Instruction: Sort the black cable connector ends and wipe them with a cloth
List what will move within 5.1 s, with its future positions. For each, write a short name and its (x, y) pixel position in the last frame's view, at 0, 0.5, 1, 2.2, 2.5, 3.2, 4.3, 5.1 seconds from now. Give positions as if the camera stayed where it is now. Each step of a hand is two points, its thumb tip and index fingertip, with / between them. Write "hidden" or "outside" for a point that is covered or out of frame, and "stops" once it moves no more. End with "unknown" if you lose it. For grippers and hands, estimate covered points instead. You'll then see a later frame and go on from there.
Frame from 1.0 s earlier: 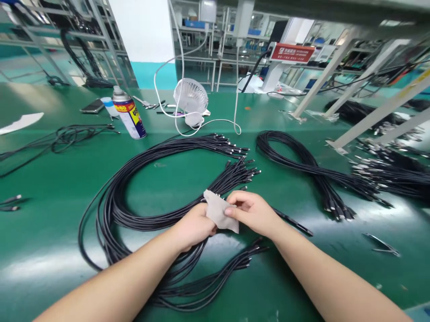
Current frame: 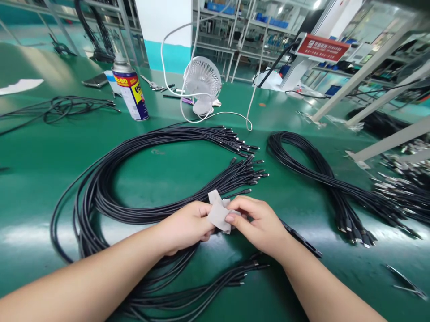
small grey cloth: (218, 213) (226, 220) (222, 223) (229, 222) (230, 217) (227, 221) (234, 205) (230, 209)
bunch of black cables: (178, 259) (179, 259) (180, 259) (180, 259) (181, 257) (182, 256) (184, 254) (187, 246)
left hand: (232, 224)/(219, 231) (230, 226)/(220, 237) (230, 230)/(216, 240) (234, 223)/(222, 247) (235, 220)/(219, 244) (235, 224)/(215, 241) (232, 215)/(220, 235) (225, 200)/(214, 221)
right hand: (226, 215)/(228, 220) (222, 229)/(231, 221) (220, 230)/(230, 231) (225, 224)/(234, 221) (227, 214)/(234, 220) (221, 226)/(233, 223) (247, 197)/(241, 206) (225, 214)/(223, 216)

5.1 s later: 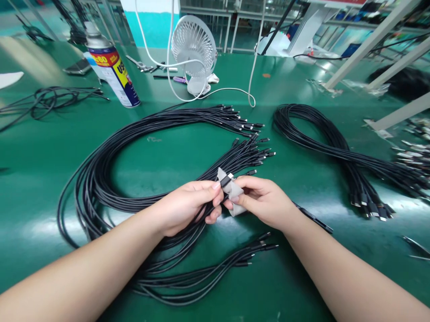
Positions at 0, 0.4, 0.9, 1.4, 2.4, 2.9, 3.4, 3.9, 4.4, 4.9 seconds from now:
small grey cloth: (232, 192) (243, 183) (235, 198) (234, 201) (241, 192) (244, 186) (238, 193) (238, 198) (240, 192) (247, 176)
bunch of black cables: (188, 233) (188, 236) (185, 241) (184, 242) (183, 243) (185, 242) (186, 241) (185, 244) (184, 244) (187, 242)
left hand: (226, 184)/(215, 205) (231, 185)/(225, 198) (237, 194)/(224, 203) (239, 196)/(222, 206) (242, 204)/(230, 211) (239, 201)/(218, 208) (238, 197)/(222, 206) (241, 204)/(227, 214) (239, 203)/(222, 211) (236, 201)/(220, 209)
right hand: (227, 198)/(225, 199) (237, 186)/(239, 190) (231, 198)/(229, 201) (224, 206)/(233, 203) (238, 187)/(236, 195) (249, 184)/(242, 189) (231, 189)/(236, 191) (232, 190)/(232, 205) (242, 186)/(240, 194) (250, 173)/(255, 185)

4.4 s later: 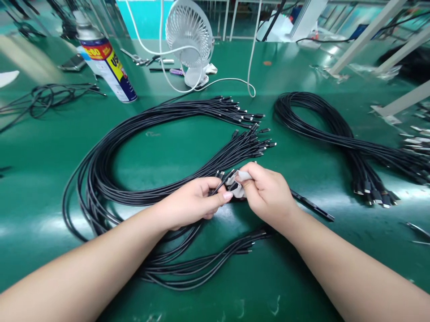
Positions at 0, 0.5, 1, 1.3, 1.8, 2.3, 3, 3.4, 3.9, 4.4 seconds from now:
small grey cloth: (239, 182) (246, 166) (259, 153) (241, 180) (244, 167) (241, 195) (237, 188) (231, 201) (236, 195) (231, 200)
bunch of black cables: (184, 233) (187, 231) (193, 219) (191, 220) (185, 228) (186, 228) (186, 230) stops
left hand: (238, 193)/(221, 201) (236, 191)/(220, 200) (228, 181)/(224, 200) (228, 177)/(225, 197) (235, 197)/(215, 191) (233, 194)/(216, 192) (234, 197)/(214, 193) (237, 201)/(224, 199) (236, 191)/(225, 201) (240, 200)/(234, 203)
right hand: (241, 176)/(239, 184) (249, 163)/(254, 175) (275, 144)/(259, 150) (245, 163)/(231, 167) (241, 166)/(246, 155) (233, 179)/(232, 161) (242, 170)/(241, 176) (225, 192)/(230, 188) (238, 170)/(242, 189) (230, 181)/(233, 190)

